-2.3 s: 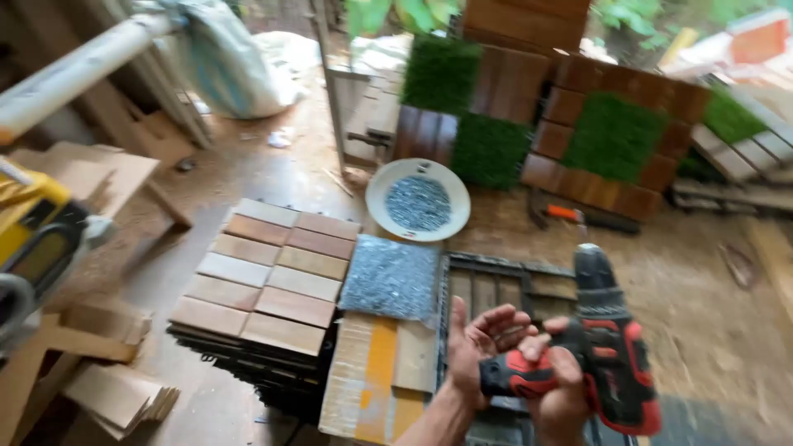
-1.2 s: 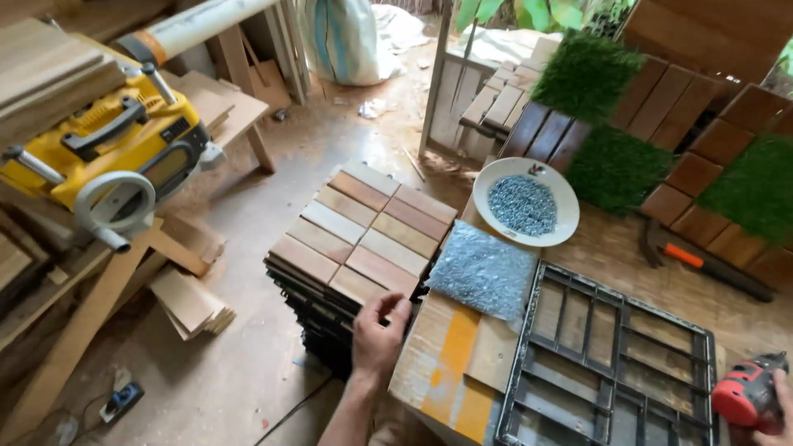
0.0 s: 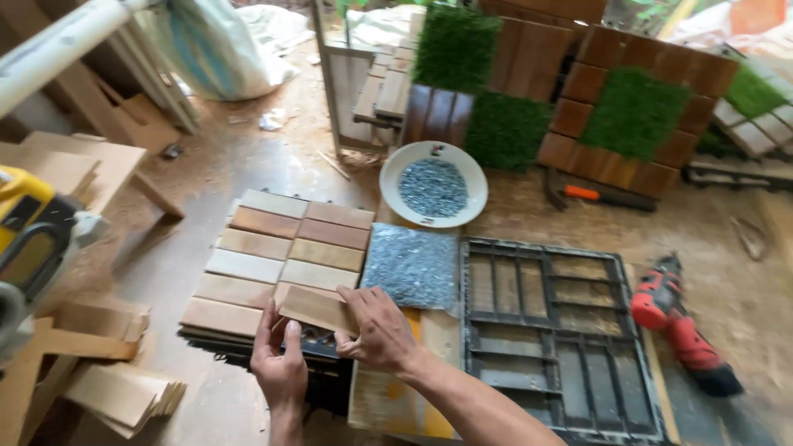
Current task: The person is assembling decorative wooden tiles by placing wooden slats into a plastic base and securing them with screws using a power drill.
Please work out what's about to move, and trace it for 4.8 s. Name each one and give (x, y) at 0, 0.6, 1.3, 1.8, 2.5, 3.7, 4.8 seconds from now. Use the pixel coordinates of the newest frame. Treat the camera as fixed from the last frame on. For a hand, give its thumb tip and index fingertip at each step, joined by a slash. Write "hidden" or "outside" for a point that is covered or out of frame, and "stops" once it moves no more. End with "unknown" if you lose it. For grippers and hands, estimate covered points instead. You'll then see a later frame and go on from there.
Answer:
light tan wooden slat: (317, 310) (538, 269) (537, 276) (541, 274) (539, 289) stops
pinkish wooden slat: (310, 291) (310, 291) (310, 291) (310, 291) (310, 291) (315, 304) (450, 269)
left hand: (291, 324)/(271, 302) (540, 252)/(535, 230) (545, 272)/(539, 236) (549, 255)/(542, 233) (544, 277)/(539, 256) (294, 300)/(284, 283) (450, 238)/(450, 229)
right hand: (342, 334)/(340, 286) (529, 292)/(551, 271) (526, 304)/(553, 281) (527, 299)/(553, 284) (526, 308)/(550, 302) (323, 328)/(332, 300) (430, 294)/(451, 270)

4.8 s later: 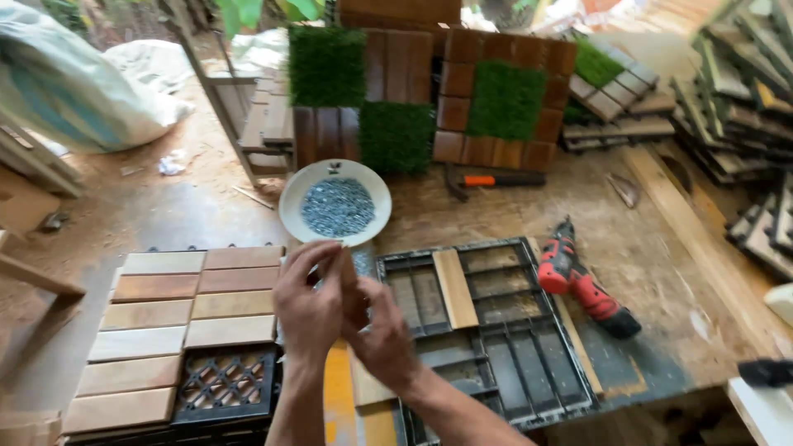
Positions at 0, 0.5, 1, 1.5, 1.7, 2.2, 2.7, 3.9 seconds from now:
pinkish wooden slat: (348, 287) (430, 281) (431, 279) (432, 283) (430, 286) stops
pale beige wooden slat: (230, 331) (230, 331) (230, 331) (230, 331) (230, 331) (230, 331) (224, 322) (403, 289)
left hand: (341, 256)/(340, 246) (434, 258)/(431, 241) (436, 251)/(429, 238) (431, 252)/(425, 241) (430, 266)/(418, 248) (416, 283)/(410, 256) (226, 346)/(189, 326) (404, 265)/(402, 244)
right hand: (333, 318)/(351, 287) (417, 303)/(434, 283) (433, 329)/(431, 283) (437, 328)/(437, 288) (438, 329)/(436, 300) (431, 327)/(437, 302) (251, 341)/(244, 304) (385, 309)/(414, 282)

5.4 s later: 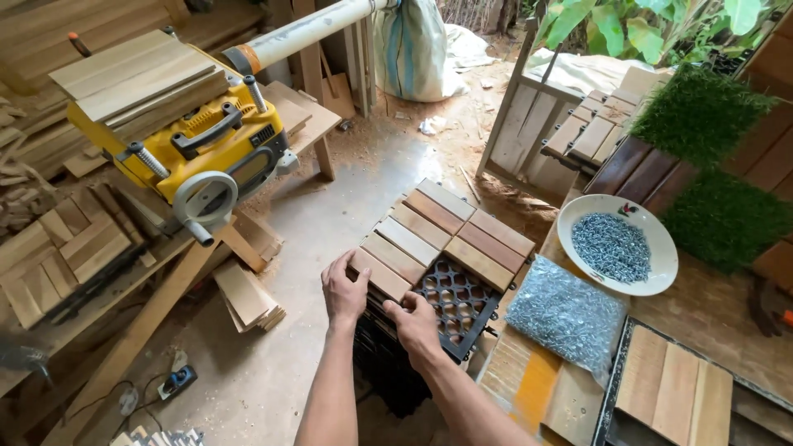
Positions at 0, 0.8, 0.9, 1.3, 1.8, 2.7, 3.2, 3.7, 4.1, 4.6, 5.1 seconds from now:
light brown wooden slat: (379, 275) (506, 335) (574, 382) outside stops
tan wooden slat with knot: (394, 258) (394, 258) (394, 258) (394, 258) (394, 258) (394, 258) (400, 258) (500, 301) outside outside outside
left hand: (366, 270)/(352, 251) (473, 327)/(468, 303) (533, 378)/(533, 354) outside/(638, 423) outside/(623, 428) (413, 281)/(407, 270) (383, 252)/(372, 236) (470, 305)/(460, 274) outside outside outside
right hand: (385, 300)/(401, 294) (548, 364)/(547, 340) (621, 417)/(615, 390) outside outside (489, 353)/(493, 327) (396, 290)/(418, 267) (536, 316)/(537, 297) outside outside outside

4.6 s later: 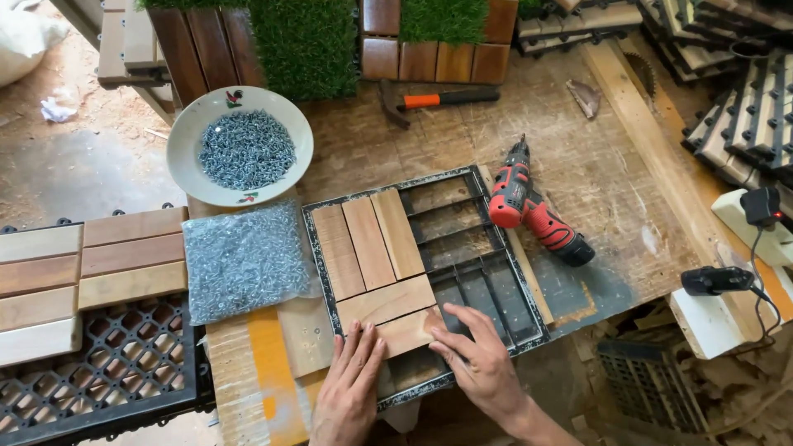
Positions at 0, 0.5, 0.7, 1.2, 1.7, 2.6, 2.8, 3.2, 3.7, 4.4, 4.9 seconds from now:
tan wooden slat with knot: (406, 332) (399, 335) (382, 287) stops
whitish wooden slat: (35, 342) (35, 342) (35, 342) (36, 330) (7, 368) (408, 371) (411, 373) (410, 372) (403, 347) (396, 312) (390, 311)
left hand: (368, 368)/(382, 338) (399, 365)/(387, 328) (368, 377)/(354, 349) (10, 351)/outside outside (367, 399)/(379, 372) (399, 418)/(391, 383) (383, 409)/(390, 381) (370, 381)/(380, 347) (376, 341)/(369, 306) (378, 336)/(358, 303)
right hand: (435, 346)/(430, 330) (431, 339)/(438, 314) (442, 330)/(447, 292) (60, 414)/(61, 347) (19, 398)/(58, 349) (444, 384)/(428, 355) (440, 394)/(432, 364) (440, 382)/(431, 361) (426, 359)/(422, 325) (415, 324)/(418, 282) (416, 327)/(417, 289)

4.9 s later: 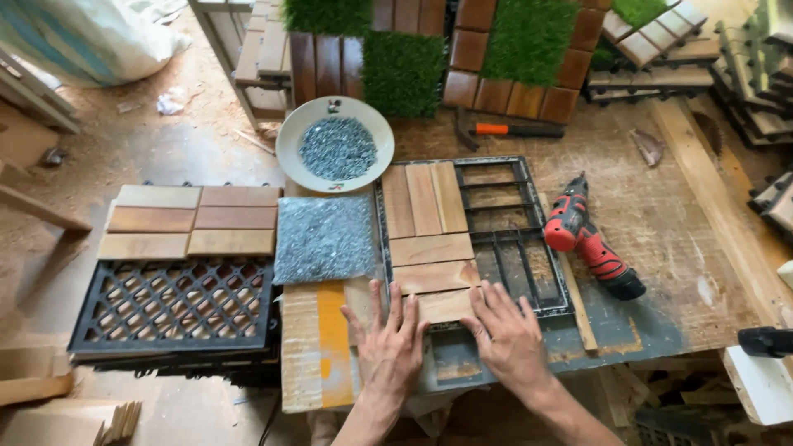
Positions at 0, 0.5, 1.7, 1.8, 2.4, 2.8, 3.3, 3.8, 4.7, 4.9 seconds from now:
golden tan wooden slat: (144, 245) (144, 245) (129, 283) (163, 291) (501, 261) (493, 270) (495, 282) (490, 269) stops
yellowish wooden slat: (232, 242) (232, 242) (232, 242) (232, 242) (232, 242) (232, 242) (232, 242) (232, 242) (234, 246) (224, 257)
left hand: (429, 323)/(417, 290) (306, 308)/(280, 283) (86, 296)/(70, 278) (117, 297)/(106, 278) (480, 253)/(496, 225) (492, 249)/(497, 230) (495, 261)/(498, 237) (450, 286)/(448, 261) (226, 235)/(204, 227) (199, 243)/(171, 240)
right hand: (463, 324)/(469, 289) (433, 324)/(441, 278) (162, 278)/(176, 246) (189, 280)/(188, 284) (494, 294)/(510, 270) (484, 306)/(500, 274) (500, 323)/(503, 291) (474, 319)/(476, 290) (251, 259)/(240, 242) (248, 273)/(238, 243)

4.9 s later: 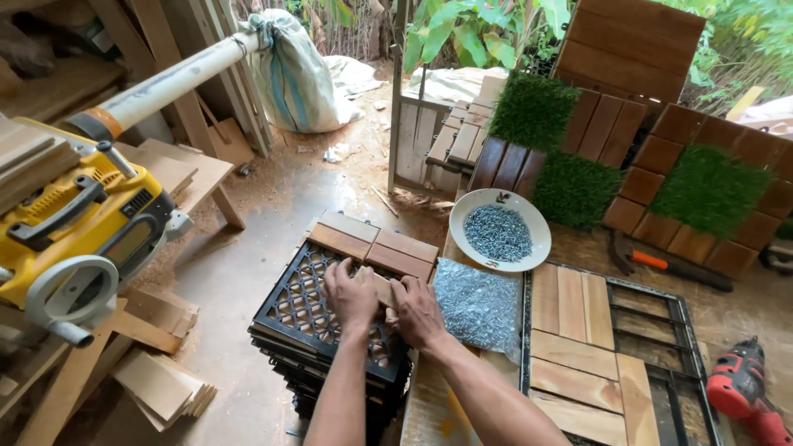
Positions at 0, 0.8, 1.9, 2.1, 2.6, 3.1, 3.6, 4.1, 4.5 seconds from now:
yellowish wooden slat: (382, 289) (684, 414) (676, 406) stops
reddish brown wooden slat: (399, 261) (399, 261) (399, 261) (399, 261) (399, 261) (394, 269) (445, 294) (684, 407) (693, 411)
left hand: (371, 270)/(351, 260) (657, 378)/(674, 359) (668, 432)/(662, 377) (613, 426)/(613, 392) (385, 269)/(369, 246) (384, 273)/(379, 251) (421, 273)/(419, 256) (680, 366)/(667, 350) (701, 365)/(687, 354)
right hand: (391, 309)/(393, 281) (675, 435)/(690, 430) outside/(678, 439) outside/(675, 420) (409, 280)/(416, 257) (404, 293)/(411, 267) (473, 304)/(463, 291) (690, 434)/(713, 416) (691, 436)/(717, 420)

